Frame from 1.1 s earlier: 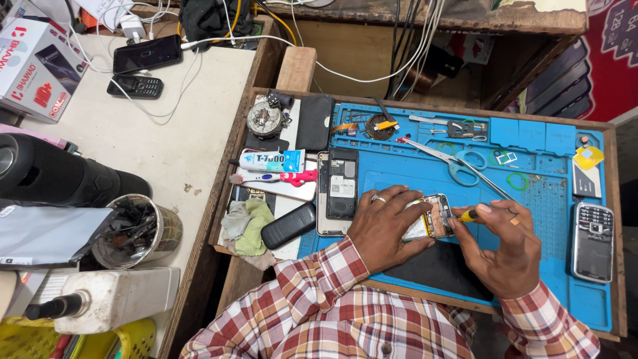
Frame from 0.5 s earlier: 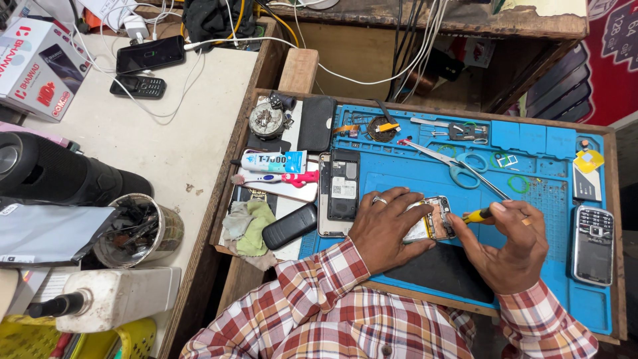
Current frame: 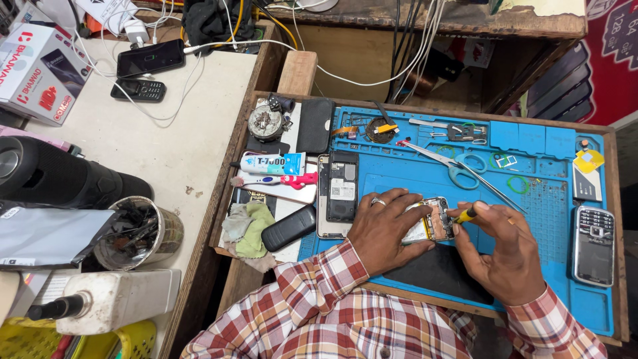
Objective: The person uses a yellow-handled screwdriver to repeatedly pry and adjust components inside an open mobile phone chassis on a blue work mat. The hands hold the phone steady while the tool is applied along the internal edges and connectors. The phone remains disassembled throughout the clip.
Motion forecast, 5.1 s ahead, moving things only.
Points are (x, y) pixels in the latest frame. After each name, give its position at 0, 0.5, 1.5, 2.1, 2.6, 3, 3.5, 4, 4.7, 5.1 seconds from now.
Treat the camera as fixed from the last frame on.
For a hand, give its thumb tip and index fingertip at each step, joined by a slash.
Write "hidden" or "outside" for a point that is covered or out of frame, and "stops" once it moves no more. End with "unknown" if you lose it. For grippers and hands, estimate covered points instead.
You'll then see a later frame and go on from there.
yellow-handled screwdriver: (465, 216) (462, 217) (465, 216) (472, 216) (471, 217) (475, 215) (474, 214) (478, 212) (502, 204) (538, 199)
right hand: (455, 229)/(476, 206) (455, 230)/(474, 209) (454, 225)/(479, 204) (458, 226)/(489, 203) (455, 224)/(488, 209) (461, 223)/(497, 200) (458, 223)/(490, 202) (464, 222)/(499, 193) (478, 216)/(537, 186) (510, 206)/(588, 184)

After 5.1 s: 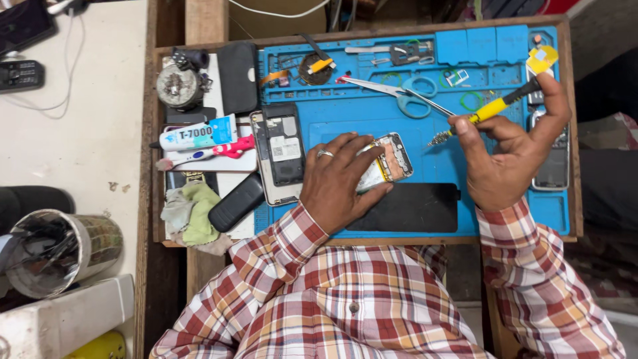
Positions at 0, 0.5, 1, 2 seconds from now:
yellow-handled screwdriver: (488, 111) (483, 115) (486, 114) (444, 141)
right hand: (462, 125)/(538, 84) (457, 129)/(529, 88) (461, 133)/(532, 96) (428, 151)/(475, 109)

